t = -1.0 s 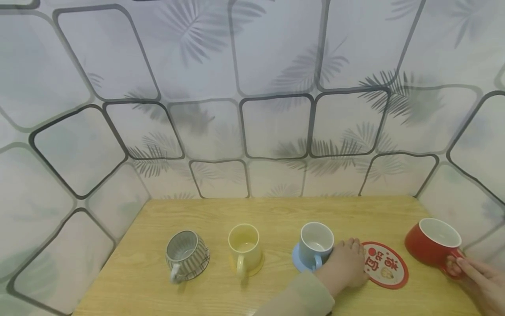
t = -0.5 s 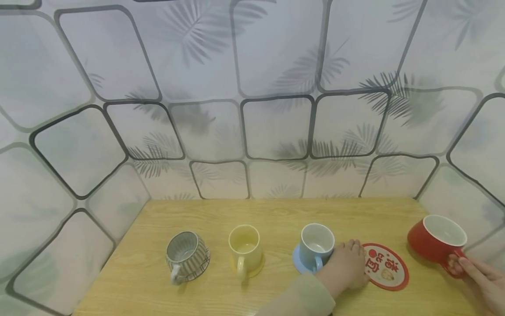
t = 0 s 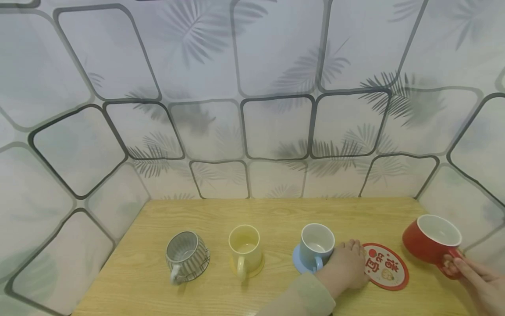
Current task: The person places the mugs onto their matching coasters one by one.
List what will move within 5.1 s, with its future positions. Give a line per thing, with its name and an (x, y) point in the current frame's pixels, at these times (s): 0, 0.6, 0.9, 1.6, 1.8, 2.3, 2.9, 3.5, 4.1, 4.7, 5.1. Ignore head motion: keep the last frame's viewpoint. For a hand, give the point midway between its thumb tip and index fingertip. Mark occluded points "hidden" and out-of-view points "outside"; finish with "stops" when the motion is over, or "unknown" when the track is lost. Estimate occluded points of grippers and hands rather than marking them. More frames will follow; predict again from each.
red mug with white interior: (432, 241) (425, 243) (421, 244) (412, 248) (409, 249) (401, 248) (396, 250) (390, 253) stops
right hand: (452, 259) (444, 263) (442, 265) (429, 266) (427, 266) (419, 269) (415, 271) (406, 269) (400, 270) (396, 273) (394, 273)

